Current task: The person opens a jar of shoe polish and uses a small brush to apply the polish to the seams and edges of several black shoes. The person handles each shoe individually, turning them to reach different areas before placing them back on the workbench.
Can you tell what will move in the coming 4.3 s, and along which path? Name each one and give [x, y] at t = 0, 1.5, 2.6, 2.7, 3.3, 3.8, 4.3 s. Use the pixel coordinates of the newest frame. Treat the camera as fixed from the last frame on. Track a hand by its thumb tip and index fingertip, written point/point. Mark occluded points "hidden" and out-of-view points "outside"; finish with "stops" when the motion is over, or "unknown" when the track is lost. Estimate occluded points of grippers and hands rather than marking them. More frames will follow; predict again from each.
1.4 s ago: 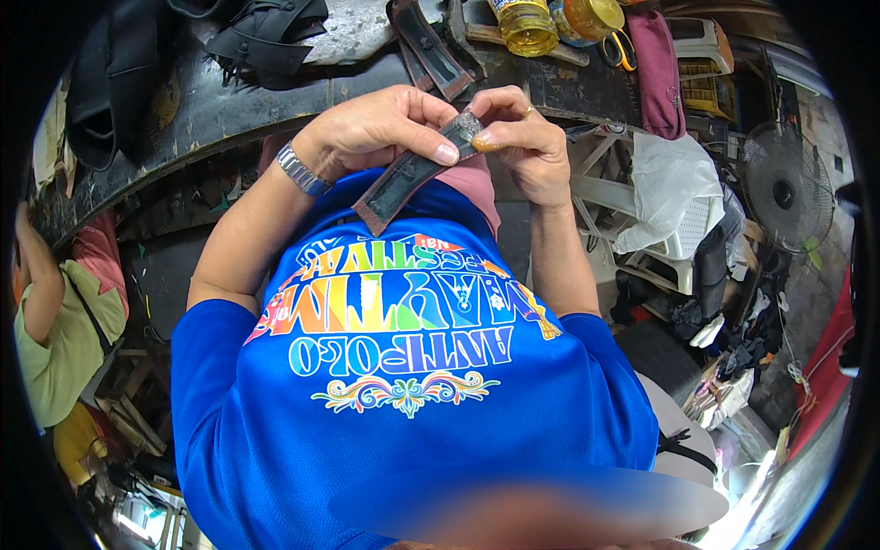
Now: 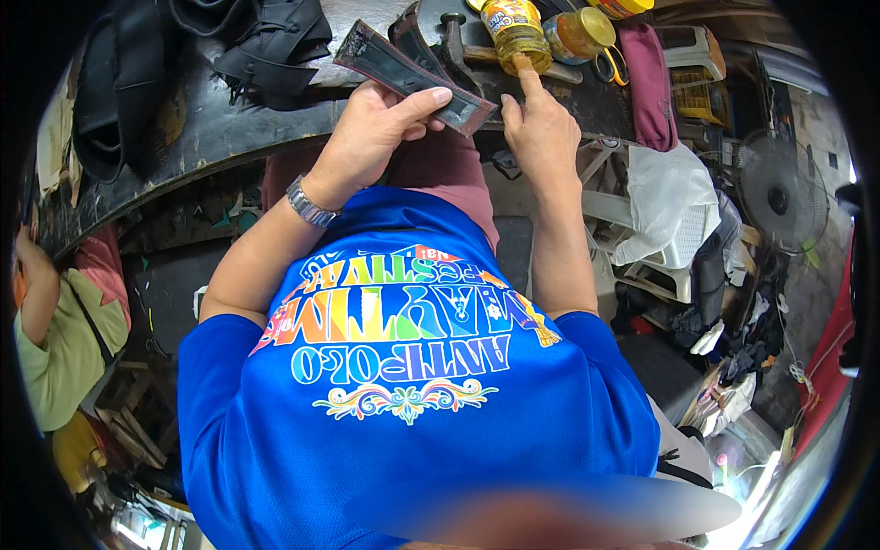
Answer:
black leather strap with brown edges: [413, 78] [390, 83] [610, 97] [608, 95] [615, 96] [624, 96] [624, 96]
left hand: [444, 96]/[445, 96] [430, 92]/[427, 89] [459, 155]/[461, 144] [440, 125]/[443, 118] outside outside [529, 114]/[545, 110]
right hand: [509, 101]/[522, 58] [489, 133]/[465, 103] [615, 89]/[662, 71] [621, 88]/[670, 74] [579, 97]/[647, 73] [629, 121]/[678, 111] [605, 135]/[652, 103]

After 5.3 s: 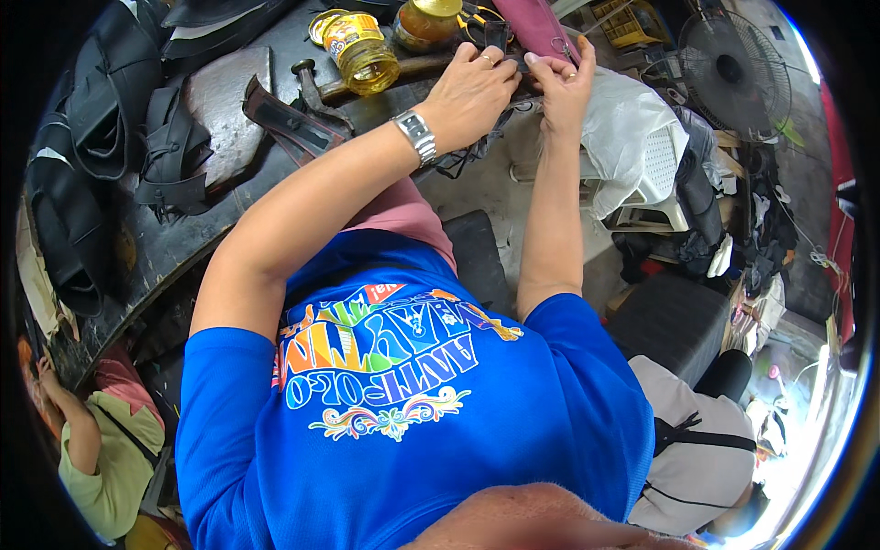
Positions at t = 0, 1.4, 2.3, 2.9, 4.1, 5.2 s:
black leather strap with brown edges: [525, 74] [502, 60] stops
black leather strap with brown edges: [291, 122] [291, 122] [291, 122] [305, 141] [286, 141] [276, 212]
left hand: [494, 98]/[511, 73] [326, 163]/[338, 144] [339, 8]/[343, 2] [311, 167]/[324, 131] [288, 113]/[277, 109] [302, 161]/[324, 151]
right hand: [527, 57]/[576, 39] [507, 52]/[529, 12] [413, 118]/[396, 87] [387, 129]/[385, 70] [342, 113]/outside [346, 134]/[302, 130]

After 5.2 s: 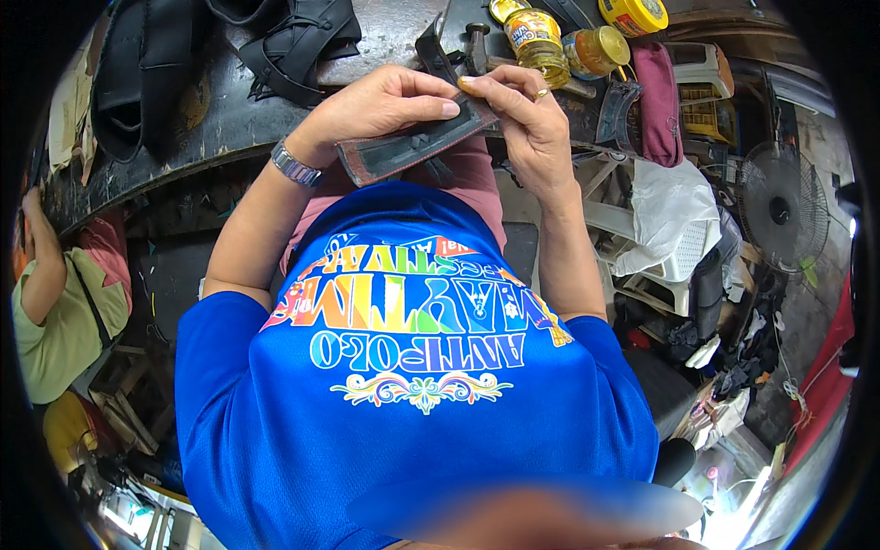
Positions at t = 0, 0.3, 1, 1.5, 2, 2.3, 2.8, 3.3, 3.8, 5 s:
black leather strap with brown edges: [415, 142] [410, 147] [432, 84] [422, 78] [395, 66] [394, 62] [439, 91] [541, 133] [649, 122] [626, 109]
left hand: [454, 110]/[467, 111] [451, 115]/[466, 121] [426, 43]/[437, 29] [454, 95]/[456, 95] [436, 73]/[447, 71] [424, 66]/[433, 60] [453, 118]/[455, 112] [533, 154]/[523, 144] [623, 106]/[626, 101] [432, 85]/[433, 70]
right hand: [495, 108]/[466, 83] [481, 127]/[462, 108] [439, 159]/[499, 65] [495, 117]/[525, 42] [481, 124]/[460, 91] [474, 140]/[446, 124] [496, 134]/[550, 80] [569, 130]/[610, 80] [647, 153]/[676, 152] [563, 151]/[563, 122]

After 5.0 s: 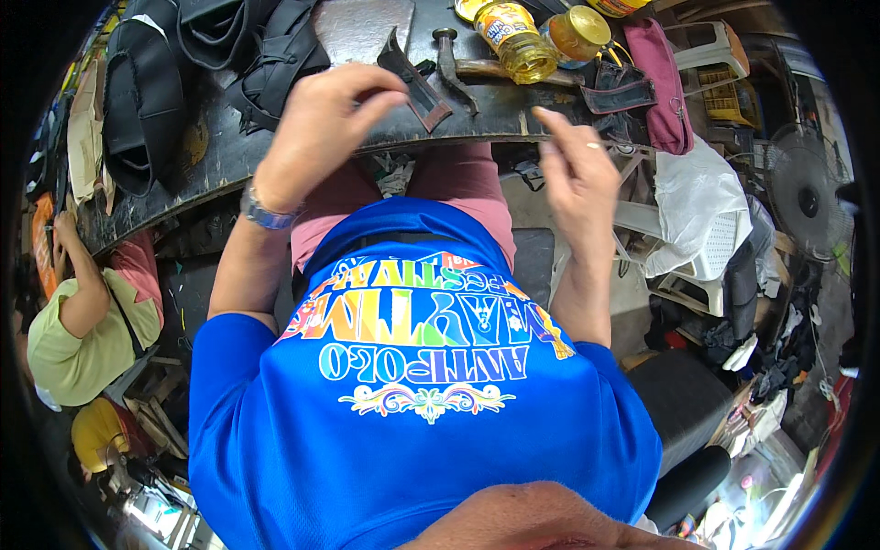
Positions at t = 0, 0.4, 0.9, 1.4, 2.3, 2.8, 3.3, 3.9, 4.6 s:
black leather strap with brown edges: [415, 85] [416, 86] [384, 114] [393, 162] [386, 128] [415, 97] [392, 96] [398, 99] [391, 98]
left hand: [400, 99]/[399, 84] [394, 66]/[381, 43] [397, 74]/[414, 69] [439, 135]/[452, 143] [414, 89]/[435, 101] [416, 96]/[424, 87] [426, 110]/[435, 109] [433, 103]/[443, 96] [421, 101]/[435, 93]
right hand: [553, 149]/[547, 118] [510, 124]/[543, 72] [540, 126]/[523, 101] [484, 130]/[444, 105] [494, 134]/[470, 102] [446, 152]/[495, 63] [534, 107]/[546, 71] [546, 128]/[524, 99] [479, 155]/[444, 133]

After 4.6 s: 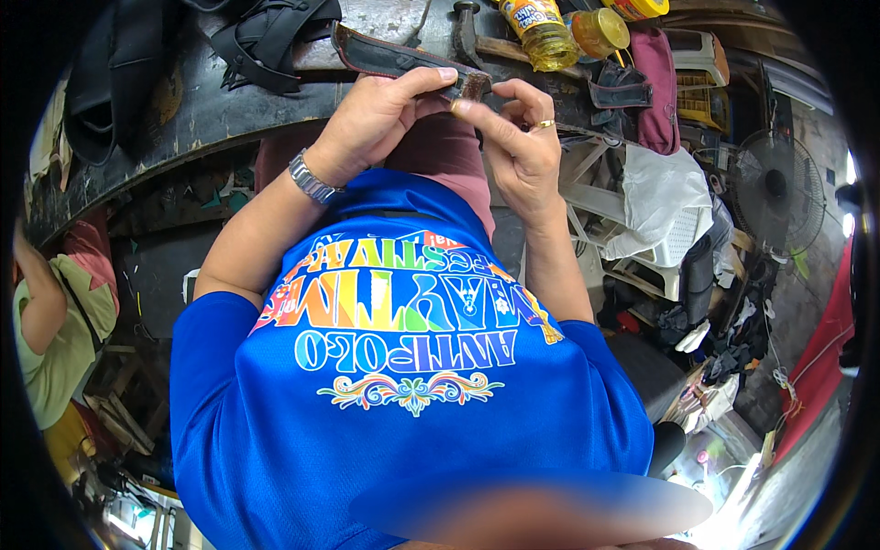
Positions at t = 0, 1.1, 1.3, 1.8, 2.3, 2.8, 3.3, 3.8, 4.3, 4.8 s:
black leather strap with brown edges: [410, 63] [512, 139] [639, 140] [624, 111] [619, 105] stops
black fringed loafer upper: hidden hidden hidden hidden outside outside hidden [320, 52] [364, 87] [387, 77]
left hand: [439, 72]/[453, 65] [507, 169]/[501, 151] [507, 167]/[510, 141] [464, 158]/[471, 138] [393, 52]/[398, 16] [405, 63]/[415, 34] [374, 18]/[402, 6] [259, 40]/[320, 17] [281, 60]/[337, 46] outside
right hand: [484, 134]/[459, 108] [528, 131]/[571, 70] [646, 122]/[685, 93] [625, 80]/[633, 50] outside outside unknown

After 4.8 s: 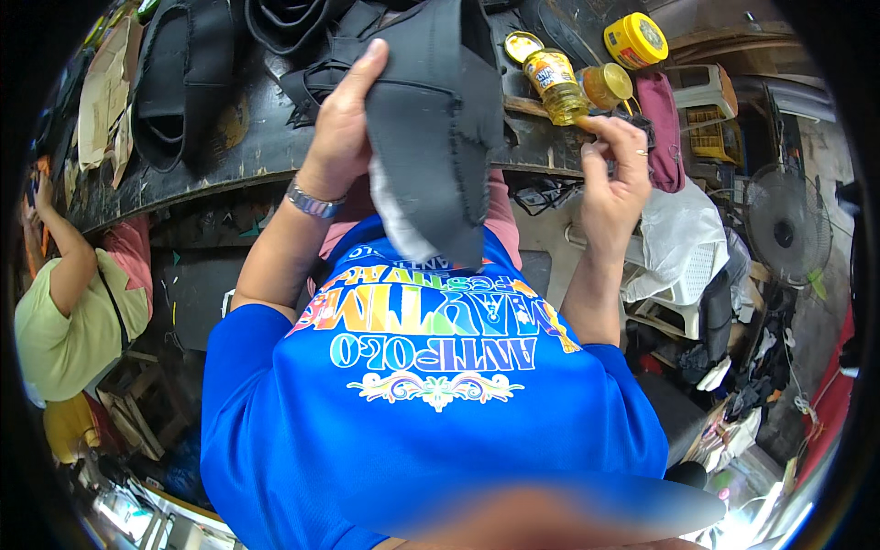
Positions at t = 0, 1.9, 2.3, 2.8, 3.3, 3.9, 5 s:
black fringed loafer upper: [433, 131] [451, 139] [454, 142] [453, 143] [454, 137] [359, 102] [433, 106]
left hand: [374, 50]/[418, 57] [410, 69]/[449, 73] [412, 71]/[452, 76] [412, 70]/[452, 78] [413, 65]/[456, 77] [269, 89]/[323, 44] [362, 59]/[420, 63]
right hand: [583, 152]/[584, 122] [489, 127]/[456, 104] [498, 131]/[462, 116] [503, 129]/[472, 127] [562, 68]/[618, 10] [462, 130]/[423, 40] [556, 152]/[559, 130]

